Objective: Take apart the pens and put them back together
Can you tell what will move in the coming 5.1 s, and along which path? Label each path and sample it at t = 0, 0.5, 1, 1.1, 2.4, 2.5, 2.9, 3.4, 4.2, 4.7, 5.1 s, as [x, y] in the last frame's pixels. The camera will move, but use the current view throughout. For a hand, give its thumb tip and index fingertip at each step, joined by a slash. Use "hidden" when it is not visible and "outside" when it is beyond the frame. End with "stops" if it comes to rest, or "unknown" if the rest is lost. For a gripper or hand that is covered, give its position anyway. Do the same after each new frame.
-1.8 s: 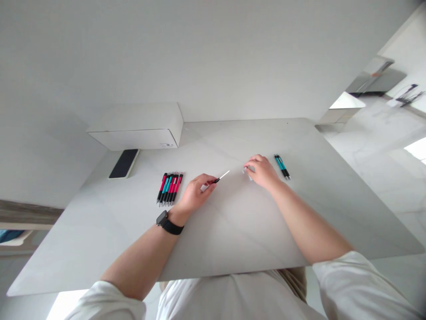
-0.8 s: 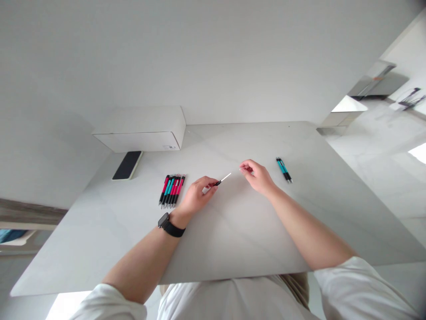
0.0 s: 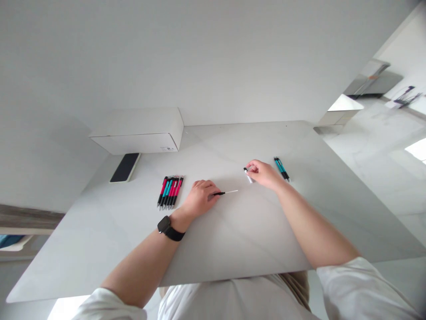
white pen barrel: [248, 175] [240, 178] [225, 184] [221, 187] [220, 182] [220, 182] [220, 181] [221, 183] [248, 162] [239, 173] [237, 176]
black pen grip with refill: [220, 193] [220, 195] [220, 195] [220, 195] [220, 195] [220, 195] [220, 195] [220, 195] [221, 195] [210, 180] [210, 180]
left hand: [219, 196]/[222, 194] [218, 197]/[221, 192] [219, 192]/[220, 182] [219, 192]/[220, 186] [212, 185]/[212, 183] [212, 185]/[212, 183] [212, 185]/[211, 183] [214, 187]/[212, 185] [219, 196]/[220, 195] [209, 184]/[212, 181] [210, 184]/[212, 182]
right hand: [248, 174]/[247, 170] [246, 182]/[245, 182] [233, 184]/[231, 184] [230, 186]/[228, 187] [229, 180]/[230, 177] [229, 180]/[230, 177] [230, 180]/[228, 177] [225, 187]/[223, 182] [252, 159]/[253, 159] [237, 175]/[235, 173] [234, 179]/[231, 177]

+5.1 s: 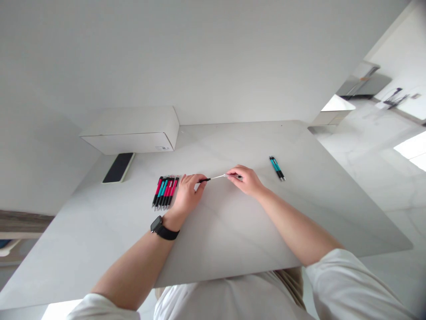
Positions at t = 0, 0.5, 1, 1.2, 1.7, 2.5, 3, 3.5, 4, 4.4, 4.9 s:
white pen barrel: [232, 175] [227, 181] [224, 184] stops
black pen grip with refill: [206, 180] [207, 182] [212, 184] [212, 185] [210, 187] [213, 184] stops
left hand: [205, 183]/[207, 181] [207, 184]/[209, 182] [211, 187]/[213, 185] [211, 187]/[214, 185] [212, 189]/[213, 186] [208, 184]/[209, 189] stops
right hand: [229, 178]/[226, 176] [227, 182]/[223, 181] [223, 186]/[220, 184] stops

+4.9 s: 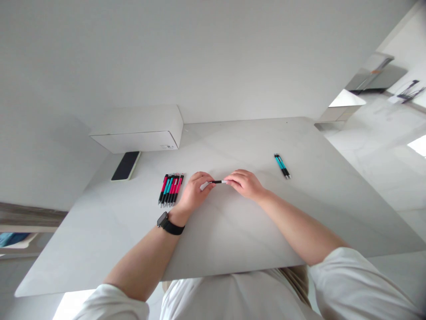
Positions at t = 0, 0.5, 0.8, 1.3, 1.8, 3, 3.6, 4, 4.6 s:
white pen barrel: [226, 181] [227, 178] [228, 175] [250, 162] [267, 161] [292, 145] [296, 161] [287, 162] [285, 162]
black pen grip with refill: [216, 181] [215, 179] [215, 179] [246, 175] [255, 173] [275, 161] [301, 174] [291, 173] [290, 174]
right hand: [228, 183]/[224, 182] [229, 183]/[225, 177] [231, 178]/[230, 175] [252, 156]/[248, 156] [277, 147]/[270, 161] [305, 136]/[291, 147] [291, 159]/[294, 155] [288, 161]/[286, 159] [285, 162]/[284, 159]

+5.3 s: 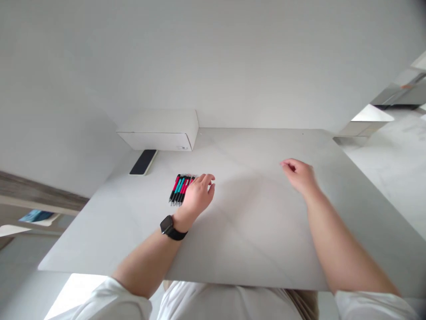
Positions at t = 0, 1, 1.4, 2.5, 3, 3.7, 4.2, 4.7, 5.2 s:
red pen barrel: hidden [234, 199] [234, 190] [247, 183] [245, 185] stops
black pen grip: hidden hidden [221, 191] [235, 186] [233, 186] stops
left hand: [213, 184]/[215, 180] [228, 201]/[228, 200] [223, 193]/[224, 190] [235, 188]/[235, 187] [230, 189]/[231, 187] [230, 190]/[229, 182] stops
right hand: [285, 165]/[282, 165] [237, 200]/[232, 195] [241, 190]/[240, 189] [256, 181]/[253, 181] [254, 184]/[248, 182] stops

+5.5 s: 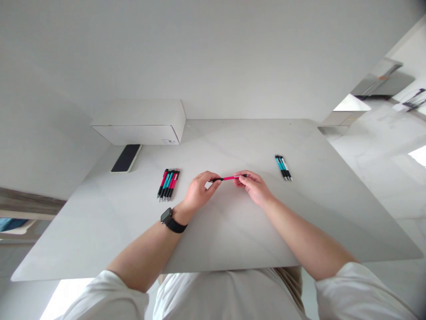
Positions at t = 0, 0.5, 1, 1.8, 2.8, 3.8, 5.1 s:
red pen barrel: [232, 178] [232, 178] [231, 178] [234, 176] [256, 168] [257, 176] [260, 172]
right hand: [241, 177]/[236, 175] [240, 177]/[236, 175] [240, 178]/[235, 176] [242, 175]/[237, 174] [258, 164]/[258, 161] [253, 171]/[254, 166] [231, 192]/[228, 194]

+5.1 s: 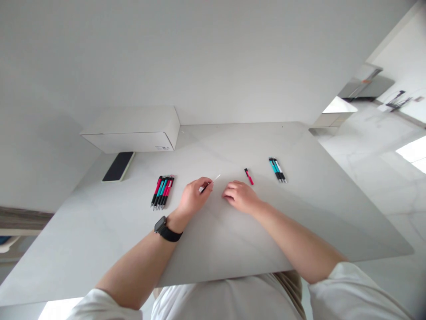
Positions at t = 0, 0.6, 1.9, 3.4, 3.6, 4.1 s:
thin white ink refill: [215, 179] [216, 180] [228, 180] [237, 174] [232, 175] [233, 177]
right hand: [226, 197]/[223, 199] [244, 177]/[240, 178] [236, 177]/[235, 179] [236, 171]/[237, 173] [233, 170]/[235, 173] [232, 171]/[234, 171]

